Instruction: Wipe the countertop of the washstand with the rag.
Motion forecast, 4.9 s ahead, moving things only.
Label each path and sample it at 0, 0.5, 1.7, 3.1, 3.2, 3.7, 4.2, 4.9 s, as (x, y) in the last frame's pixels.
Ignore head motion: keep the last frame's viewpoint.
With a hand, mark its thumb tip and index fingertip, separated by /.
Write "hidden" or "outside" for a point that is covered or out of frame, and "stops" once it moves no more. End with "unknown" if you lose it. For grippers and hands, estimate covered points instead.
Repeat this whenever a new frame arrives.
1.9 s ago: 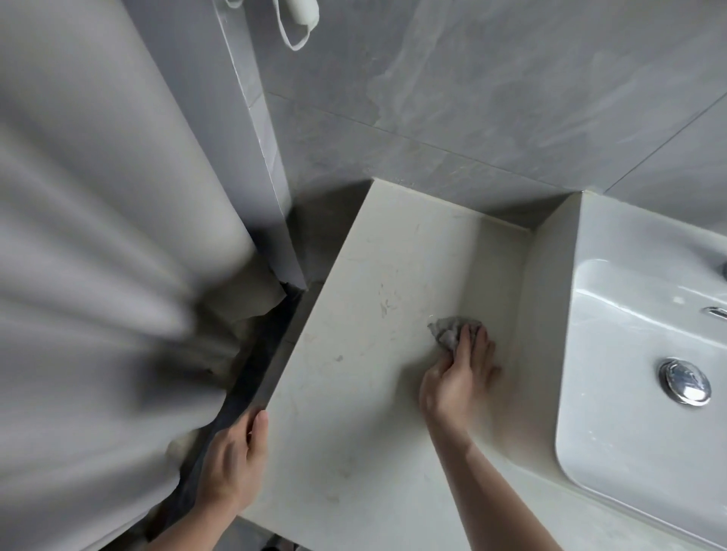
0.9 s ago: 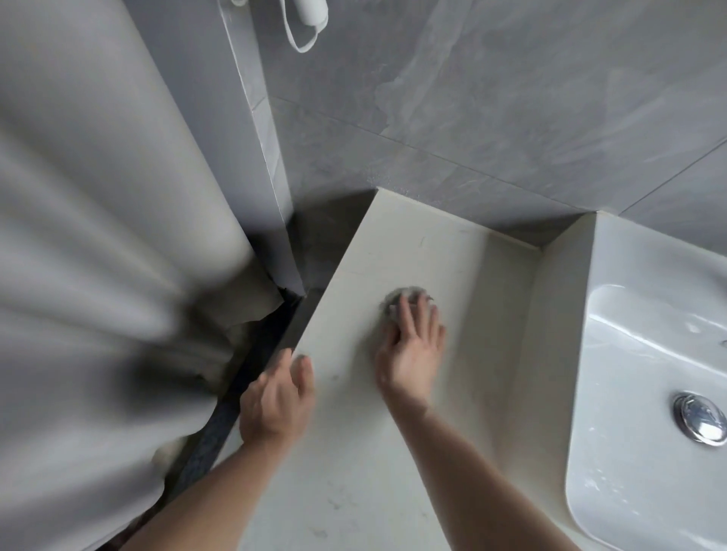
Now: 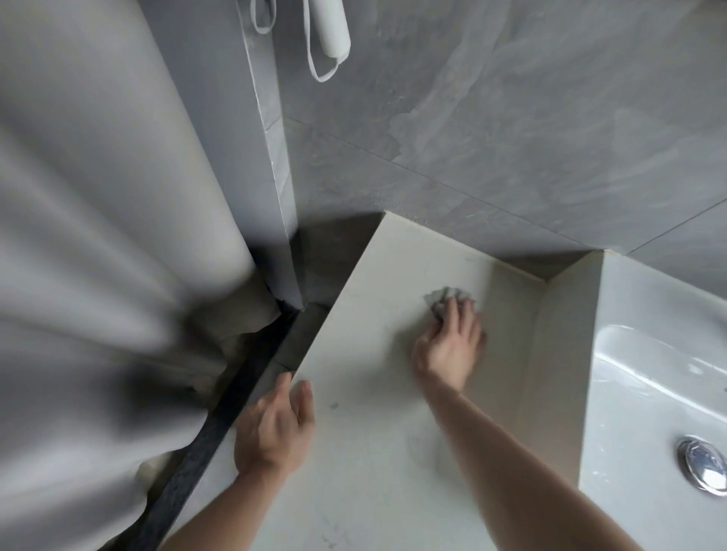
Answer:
gray rag: (448, 302) (417, 286) (493, 276) (480, 265) (462, 253) (445, 255) (493, 329) (400, 401)
left hand: (303, 381)/(295, 387) (304, 381)/(296, 385) (306, 385)/(287, 380) (305, 384)/(291, 383) (305, 384)/(289, 381) (305, 383)/(284, 376) stops
right hand: (433, 333)/(447, 304) (429, 304)/(416, 280) (500, 297)/(507, 275) (467, 302)/(494, 271) (445, 287)/(469, 258) (464, 285)/(461, 248) (472, 364)/(513, 343) (413, 431)/(413, 392)

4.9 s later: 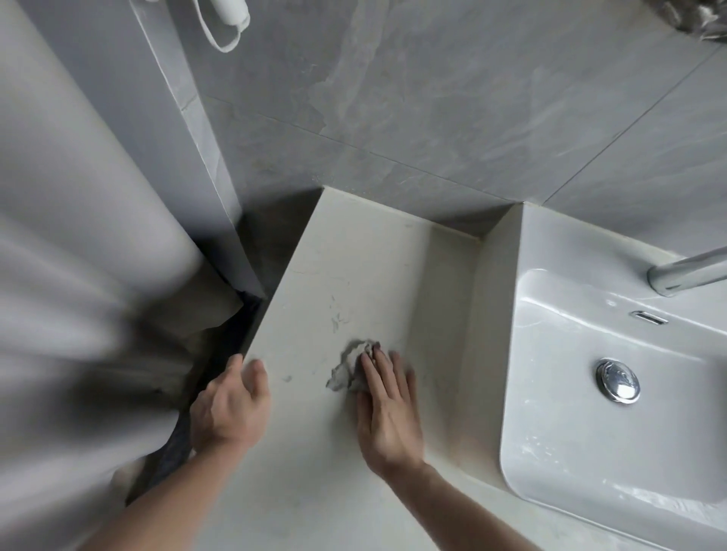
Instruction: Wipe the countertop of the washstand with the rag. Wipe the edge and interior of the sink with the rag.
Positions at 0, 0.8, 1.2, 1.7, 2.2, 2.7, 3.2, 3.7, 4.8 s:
gray rag: (351, 366) (302, 368) (313, 472) (397, 521) (561, 338) (520, 230) (494, 258) (493, 301) (597, 534)
left hand: (255, 361)/(237, 357) (250, 361)/(242, 362) (250, 365)/(242, 368) (264, 432)/(249, 370) (483, 451)/(459, 393) (511, 443)/(493, 397) (517, 461)/(501, 447) (466, 492)/(480, 460) (501, 408)/(512, 400)
right hand: (364, 391)/(363, 356) (318, 391)/(311, 357) (346, 533)/(319, 463) outside/(389, 525) (603, 356)/(562, 323) (549, 238)/(506, 233) (479, 303)/(476, 288) (488, 333)/(488, 329) (626, 546)/(603, 521)

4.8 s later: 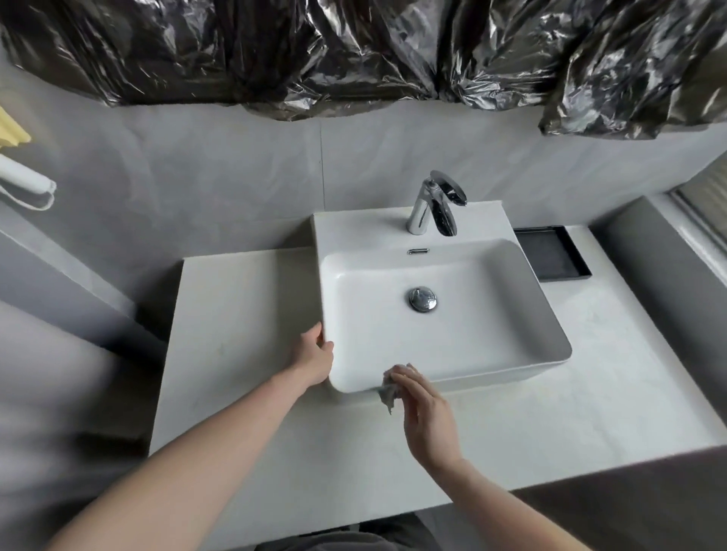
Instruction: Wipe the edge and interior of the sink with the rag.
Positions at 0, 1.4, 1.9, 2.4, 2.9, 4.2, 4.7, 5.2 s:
gray rag: (391, 389) (488, 385) (490, 386) (559, 372) (539, 272) (565, 330) (502, 218) (463, 233)
left hand: (327, 347)/(337, 339) (329, 344)/(335, 324) (326, 344)/(322, 325) (326, 347)/(322, 333) (327, 344)/(324, 328) (326, 348)/(324, 334) (324, 347)/(319, 330) (333, 346)/(309, 342)
right hand: (408, 387)/(390, 379) (521, 377)/(508, 374) (514, 382)/(498, 368) (568, 345)/(554, 336) (536, 276)/(530, 279) (555, 321)/(541, 319) (515, 236)/(502, 224) (449, 253)/(427, 234)

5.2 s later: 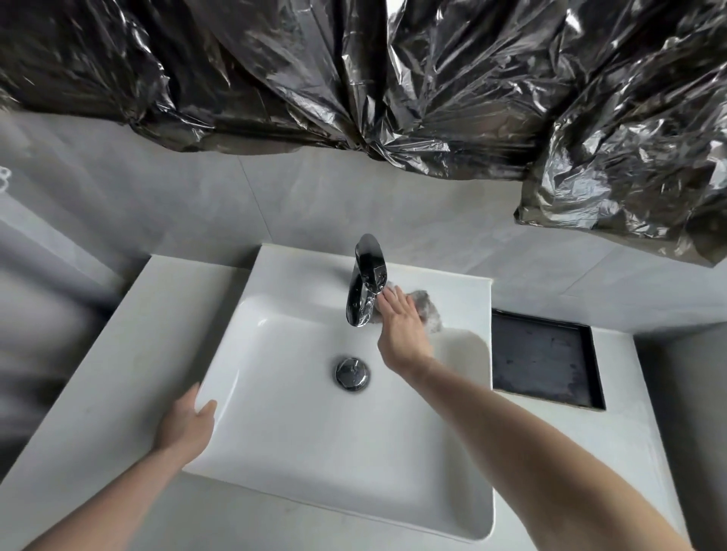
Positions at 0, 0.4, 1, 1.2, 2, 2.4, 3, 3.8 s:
gray rag: (420, 309) (428, 299) (299, 301) (255, 285) (249, 316) (333, 356) (321, 333) (439, 398)
right hand: (393, 330)/(378, 298) (431, 310)/(442, 287) (313, 319)/(308, 294) (269, 301)/(263, 279) (262, 328)/(253, 308) (350, 342)/(344, 331) (333, 334)/(332, 321) (458, 427)/(444, 387)

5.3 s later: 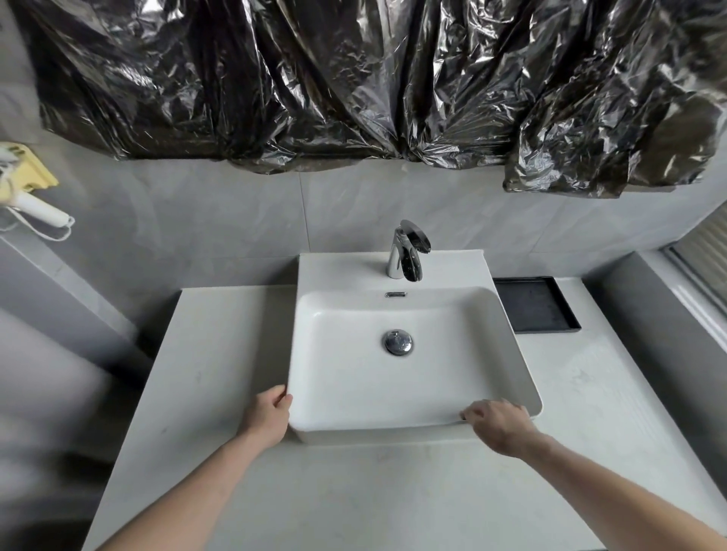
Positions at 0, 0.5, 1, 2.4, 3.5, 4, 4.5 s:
gray rag: (466, 419) (340, 421) (294, 396) (404, 414) (484, 294) (392, 241) (398, 223)
left hand: (287, 399)/(291, 407) (282, 403)/(296, 391) (278, 404)/(294, 391) (290, 391)/(281, 404) (290, 393)/(296, 399) (290, 392)/(282, 404) (290, 392)/(287, 403)
right hand: (471, 411)/(472, 424) (350, 421)/(338, 426) (302, 392)/(290, 401) (419, 410)/(405, 418) (497, 301)/(478, 301) (404, 240)/(387, 238) (409, 222)/(396, 218)

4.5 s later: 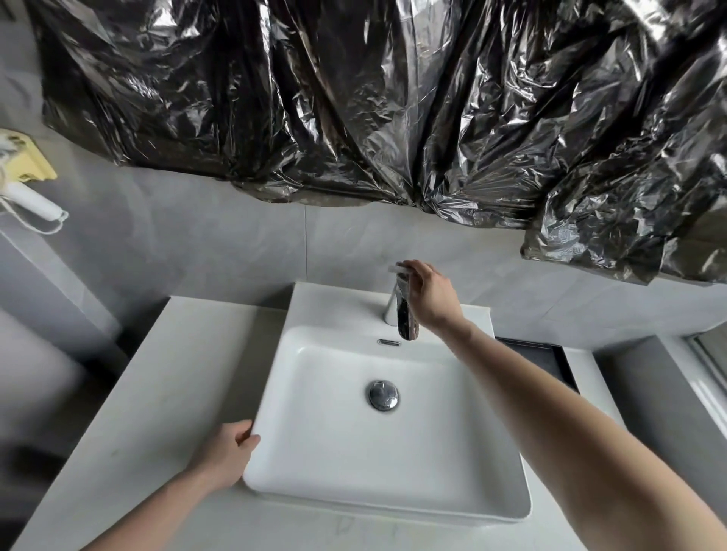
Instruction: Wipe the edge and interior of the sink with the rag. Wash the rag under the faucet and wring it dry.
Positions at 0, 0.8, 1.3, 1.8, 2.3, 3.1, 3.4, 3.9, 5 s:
gray rag: (401, 273) (388, 305) (391, 327) (400, 326) (406, 338) (381, 359) (404, 425) (447, 445) (480, 436)
left hand: (253, 439)/(247, 451) (254, 438)/(248, 449) (255, 437)/(249, 450) (253, 439)/(249, 447) (252, 442)/(255, 448) (255, 441)/(251, 446) (294, 421)/(298, 393) (425, 337)/(419, 315) (445, 390)/(461, 360)
right hand: (412, 275)/(400, 267) (391, 326)/(378, 326) (408, 342)/(405, 315) (412, 319)/(396, 307) (407, 347)/(404, 322) (399, 359)/(380, 349) (416, 421)/(402, 423) (456, 437)/(459, 435) (484, 396)/(489, 407)

